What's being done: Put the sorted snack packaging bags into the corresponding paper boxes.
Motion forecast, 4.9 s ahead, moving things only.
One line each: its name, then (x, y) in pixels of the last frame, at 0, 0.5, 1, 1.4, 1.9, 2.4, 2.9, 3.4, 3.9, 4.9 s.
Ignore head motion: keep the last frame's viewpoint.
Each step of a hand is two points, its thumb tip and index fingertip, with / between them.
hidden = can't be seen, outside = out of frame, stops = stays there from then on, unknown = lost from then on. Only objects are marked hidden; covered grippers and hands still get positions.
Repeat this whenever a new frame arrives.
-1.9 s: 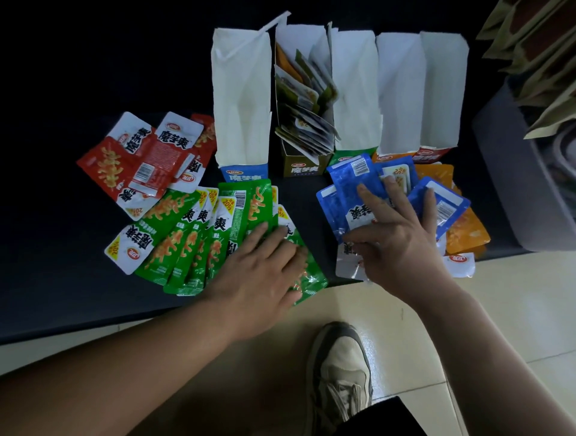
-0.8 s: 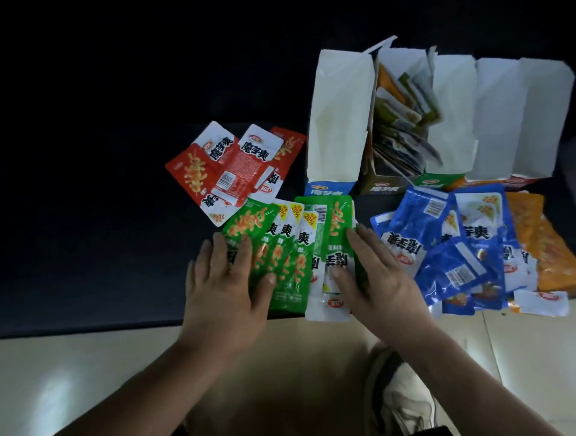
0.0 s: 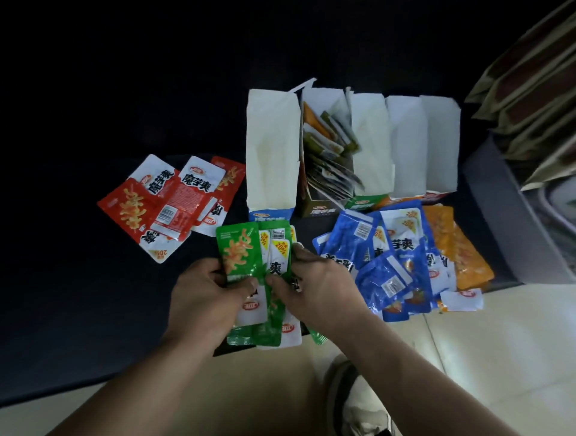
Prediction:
stack of green snack packets: (252, 279) (260, 277) (259, 279) (261, 280) (262, 278) (318, 278) (367, 281) (361, 304) (376, 180) (377, 160)
left hand: (256, 283)/(242, 274) (283, 280)/(245, 252) (261, 275)/(246, 257) (260, 274)/(250, 247) (263, 283)/(256, 240) (342, 268)/(338, 227) (387, 276)/(404, 248) (390, 290)/(402, 264) (401, 172)/(414, 157) (282, 267)/(294, 271)
right hand: (270, 276)/(279, 269) (274, 269)/(275, 269) (275, 270)/(279, 263) (274, 267)/(283, 262) (278, 266)/(284, 274) (352, 265)/(353, 279) (413, 269)/(412, 231) (388, 281)/(382, 250) (403, 175)/(398, 148) (343, 255)/(327, 249)

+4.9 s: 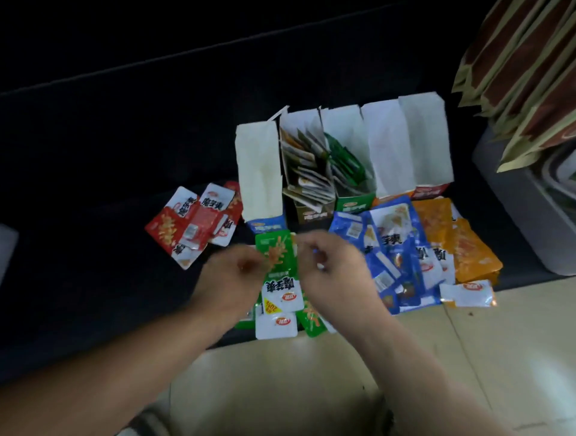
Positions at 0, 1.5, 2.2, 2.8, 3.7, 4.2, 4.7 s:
stack of green snack packets: (279, 283) (277, 270) (297, 237) (350, 149) (347, 136) stops
stack of blue snack packets: (362, 247) (362, 247) (362, 247) (362, 247) (345, 271) (333, 271) (325, 264)
left hand: (262, 264)/(270, 266) (283, 291)/(285, 277) (306, 252)/(315, 219) (363, 149)/(365, 117) (337, 280)/(328, 245) (337, 312)/(330, 261) (339, 309)/(332, 258)
right hand: (308, 249)/(295, 245) (295, 284)/(290, 258) (314, 245)/(309, 201) (359, 146)/(349, 134) (369, 263)/(366, 270) (370, 270)/(373, 253) (355, 284)/(359, 259)

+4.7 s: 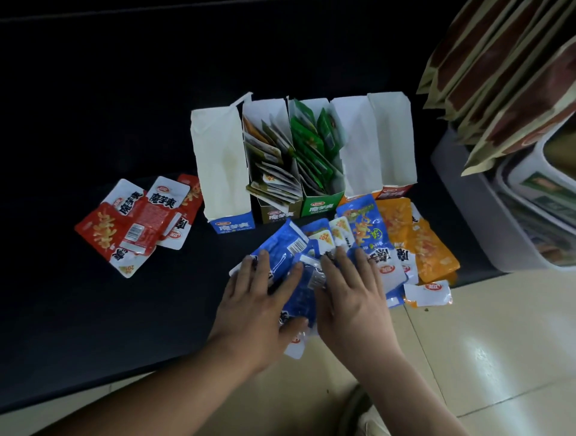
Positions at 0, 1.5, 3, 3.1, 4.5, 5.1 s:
stack of blue snack packets: (292, 270) (292, 268) (272, 276) (256, 272) (208, 194) (208, 194)
stack of blue snack packets: (369, 238) (369, 238) (369, 238) (369, 238) (369, 238) (325, 255)
left hand: (306, 316)/(299, 261) (297, 277)/(287, 264) (277, 290)/(272, 229) (260, 293)/(261, 231) (212, 300)/(216, 304) (321, 316)/(329, 270)
right hand: (323, 288)/(327, 261) (304, 281)/(309, 254) (286, 266)/(290, 235) (272, 266)/(274, 234) (272, 236)/(263, 233) (338, 288)/(326, 279)

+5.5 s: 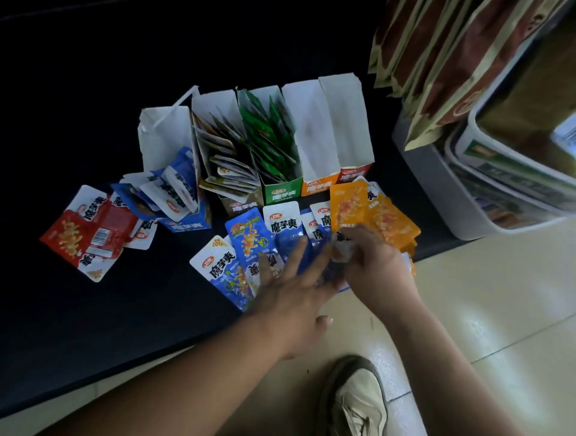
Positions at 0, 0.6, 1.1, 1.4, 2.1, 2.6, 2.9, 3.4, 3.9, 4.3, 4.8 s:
stack of blue snack packets: (261, 252) (249, 255) (245, 259) (236, 266) (233, 270) (236, 267) (242, 262) (252, 260) (232, 265) (118, 162) (164, 169)
small stack of blue snack packets: (317, 227) (317, 227) (287, 242) (240, 245) (218, 243) (225, 240) stops
stack of orange snack packets: (367, 218) (381, 215) stops
left hand: (332, 315)/(347, 267) (298, 322)/(299, 273) (249, 306)/(249, 260) (238, 319)/(245, 290) (224, 289)/(195, 249) (238, 282)/(225, 259) (250, 266)/(241, 257) (266, 265)/(253, 245) (224, 274)/(230, 238) (106, 170)/(109, 136) (109, 153)/(105, 136)
right hand: (352, 258)/(339, 243) (360, 251)/(348, 246) (298, 274)/(298, 260) (282, 280)/(278, 264) (248, 278)/(260, 250) (250, 265)/(255, 228) (251, 260)/(257, 237) (266, 263)/(265, 226) (244, 261)/(247, 226) (118, 162)/(107, 129) (174, 163)/(156, 163)

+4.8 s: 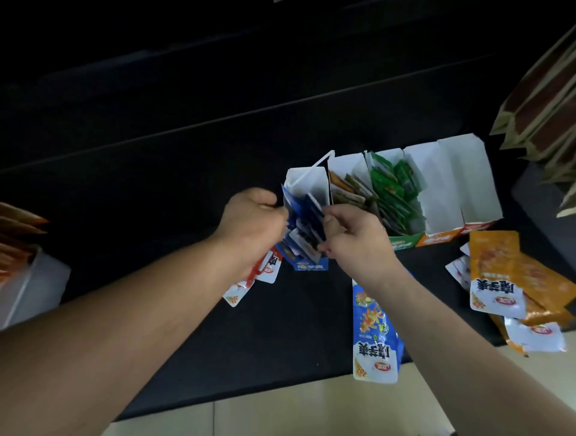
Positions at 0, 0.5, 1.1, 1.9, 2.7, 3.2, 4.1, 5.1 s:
small stack of blue snack packets: (375, 333) (384, 317) (388, 310) (375, 290) (299, 208) (306, 188) stops
stack of orange snack packets: (513, 280) (513, 280) (513, 280) (513, 280) (513, 280) (513, 280) (496, 267) (422, 298)
small stack of orange snack packets: (537, 324) (537, 324) (537, 324) (537, 324) (537, 324) (537, 324) (518, 330) (439, 355)
left hand: (286, 209)/(278, 195) (369, 319)/(356, 321) (383, 324)/(391, 306) (371, 298)/(368, 246) (296, 180)/(279, 172) (303, 208)/(302, 187) (458, 319)/(457, 298) (414, 321)/(414, 300)
right hand: (329, 218)/(316, 218) (417, 306)/(418, 298) (390, 315)/(393, 288) (374, 298)/(400, 238) (307, 192)/(312, 204) (310, 197)/(314, 201) (489, 274)/(506, 257) (417, 294)/(427, 268)

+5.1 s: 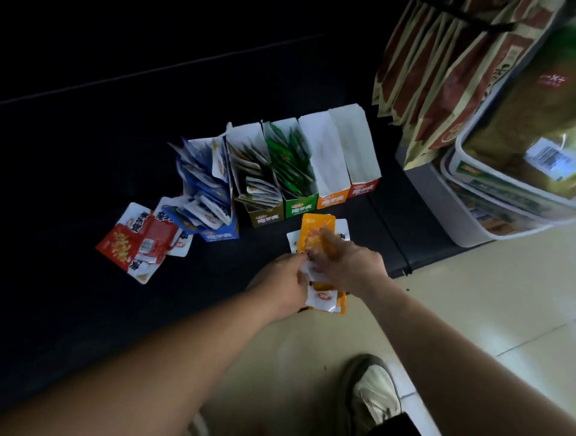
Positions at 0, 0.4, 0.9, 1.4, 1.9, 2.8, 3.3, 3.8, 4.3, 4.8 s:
stack of orange snack packets: (319, 252) (321, 257) (319, 258) (321, 259) (328, 244) (319, 161) (325, 172) (330, 175) stops
small stack of orange snack packets: (326, 295) (320, 295) (328, 301) (328, 301) (324, 264) (324, 264) (324, 264) (329, 263) (328, 265) (332, 260)
left hand: (305, 270)/(309, 253) (309, 257)/(295, 253) (313, 269)/(310, 261) (331, 273)/(319, 264) (340, 249)/(325, 233) (331, 169)/(340, 150) (312, 185)/(306, 164) (316, 235)/(311, 227) (330, 277)/(296, 249) (313, 256)/(304, 262)
right hand: (312, 248)/(324, 225) (325, 252)/(325, 226) (325, 259)/(326, 228) (332, 261)/(323, 225) (337, 240)/(337, 201) (334, 171)/(326, 168) (350, 180)/(339, 170) (343, 231)/(348, 231) (358, 247)/(366, 227) (347, 258)/(355, 254)

